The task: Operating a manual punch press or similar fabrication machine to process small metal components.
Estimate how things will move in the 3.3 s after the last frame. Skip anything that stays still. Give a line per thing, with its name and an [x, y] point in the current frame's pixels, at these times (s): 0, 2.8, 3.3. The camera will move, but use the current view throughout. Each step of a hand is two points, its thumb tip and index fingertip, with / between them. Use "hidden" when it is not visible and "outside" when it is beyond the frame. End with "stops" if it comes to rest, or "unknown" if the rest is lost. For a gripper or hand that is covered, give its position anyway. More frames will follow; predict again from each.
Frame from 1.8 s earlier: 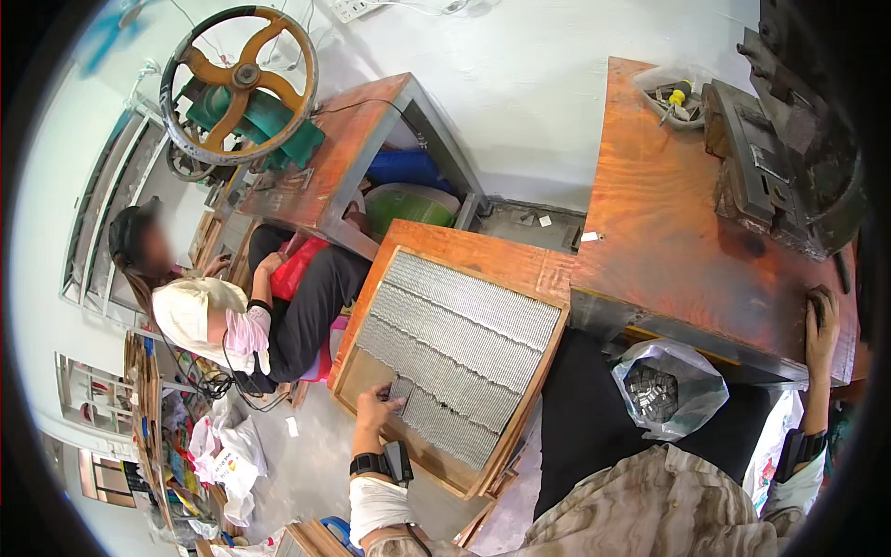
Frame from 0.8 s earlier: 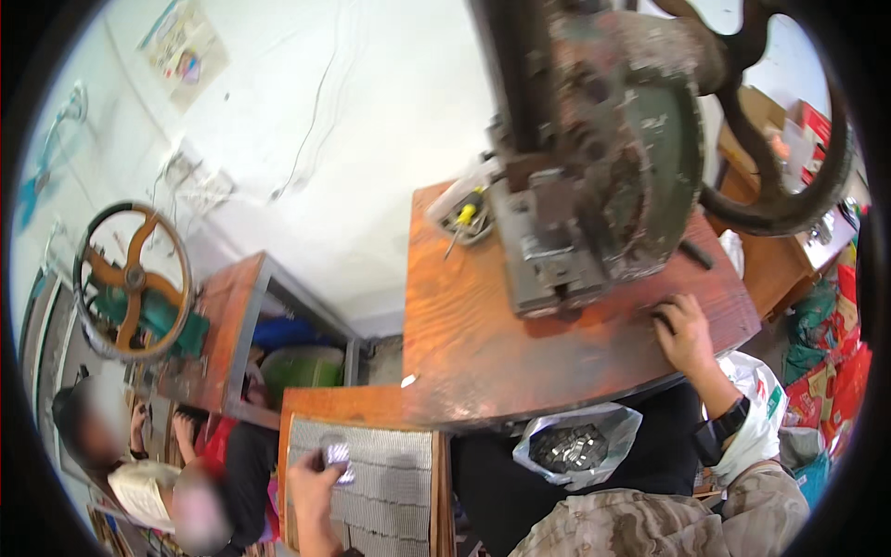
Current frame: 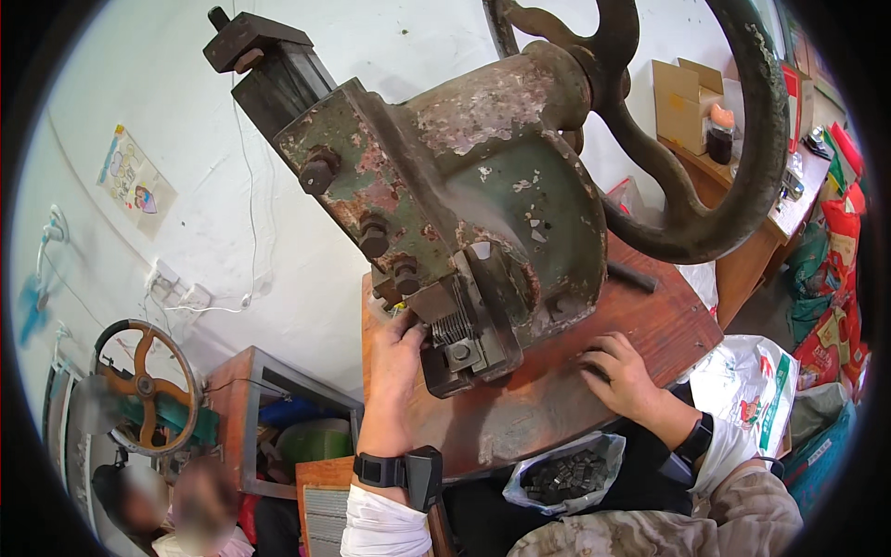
left hand: [430, 324]/[430, 310] [438, 333]/[438, 312] [474, 321]/[434, 306]
right hand: [582, 376]/[580, 360] [672, 194]/[702, 167] unknown

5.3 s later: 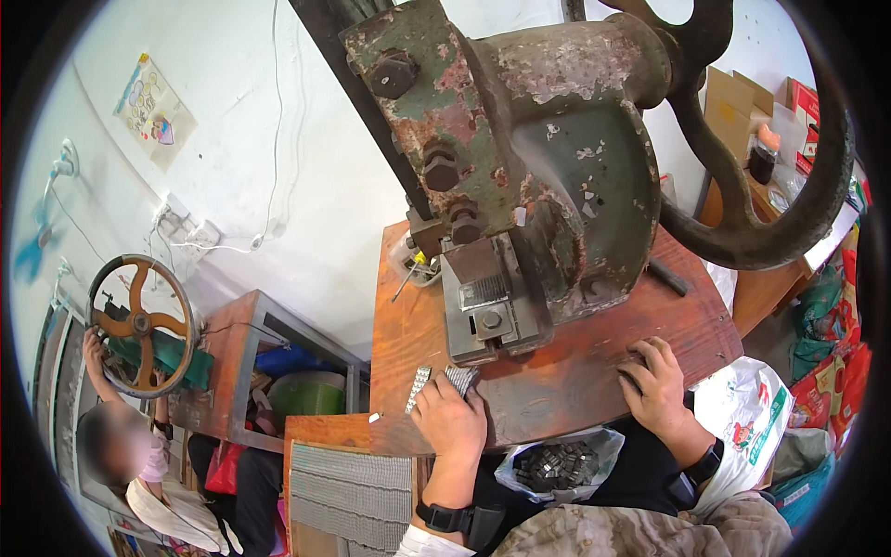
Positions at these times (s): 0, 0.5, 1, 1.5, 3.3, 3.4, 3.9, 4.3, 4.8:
stack of metal strips: [459, 380] [445, 454] [500, 479] hidden hidden hidden hidden hidden hidden
single shiny metal strip: [418, 389] [418, 389] [418, 389] [418, 389] [372, 500] [323, 532] hidden hidden hidden
left hand: [470, 389]/[442, 376] [412, 437]/[462, 435] [510, 492]/[519, 479] [426, 390]/[406, 380] [385, 496]/[380, 489] [334, 528]/[334, 528] [344, 547]/[340, 548] [346, 544]/[342, 541] [364, 556]/[348, 543]
right hand: [625, 380]/[625, 366] [626, 378]/[626, 368] [625, 376]/[625, 364] [632, 373]/[629, 362] [647, 355]/[643, 349] [657, 344]/[652, 338] [668, 332]/[663, 325] stops

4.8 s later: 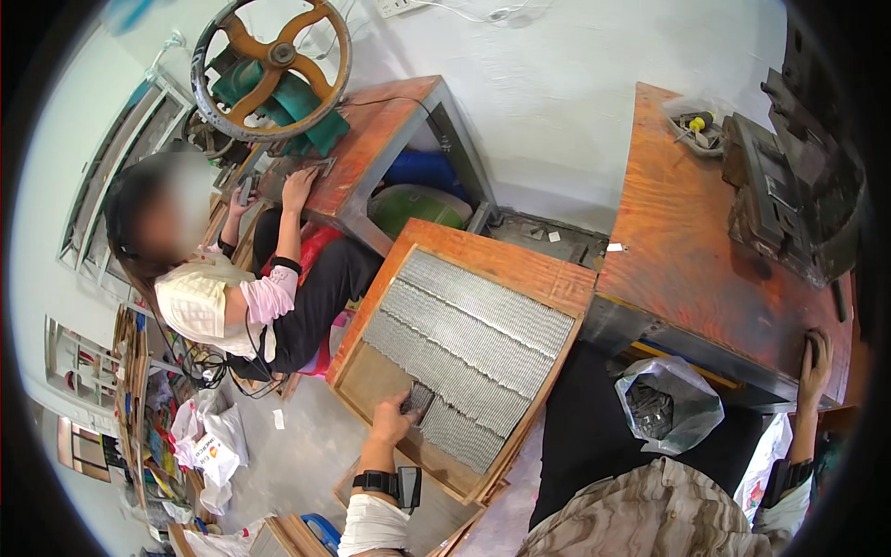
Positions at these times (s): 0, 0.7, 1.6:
stack of metal strips: [418, 401] [438, 353] hidden
left hand: [420, 413]/[408, 391] [444, 360]/[431, 342] [735, 178]/[734, 158]
right hand: [813, 345]/[813, 336] [796, 346]/[800, 338] [798, 313]/[808, 298]

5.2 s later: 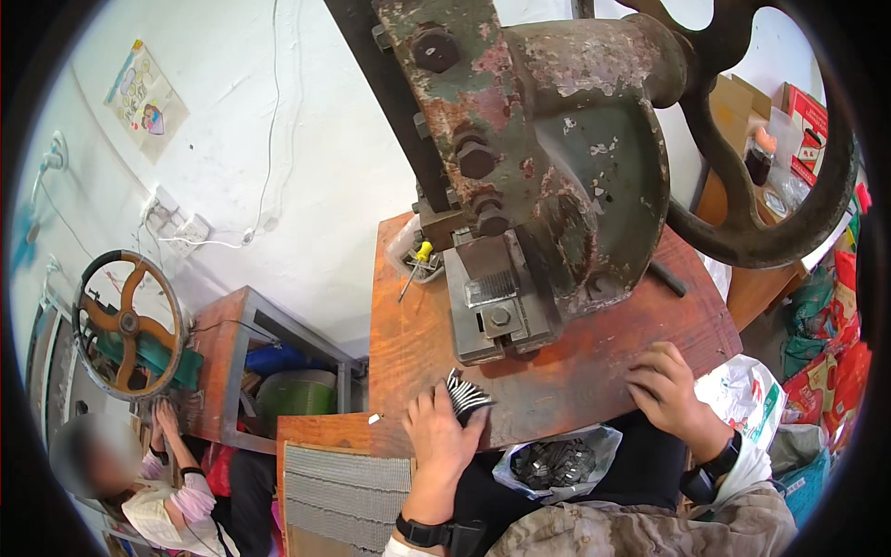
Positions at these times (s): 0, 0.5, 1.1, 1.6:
stack of metal strips: [468, 395] [462, 397] [474, 470] hidden
left hand: [477, 411]/[443, 385] [478, 407]/[442, 390] [440, 453]/[492, 454] [449, 501]/[426, 492]
right hand: [635, 389]/[634, 375] [621, 375]/[624, 362] [623, 373]/[625, 364] [629, 367]/[629, 359]

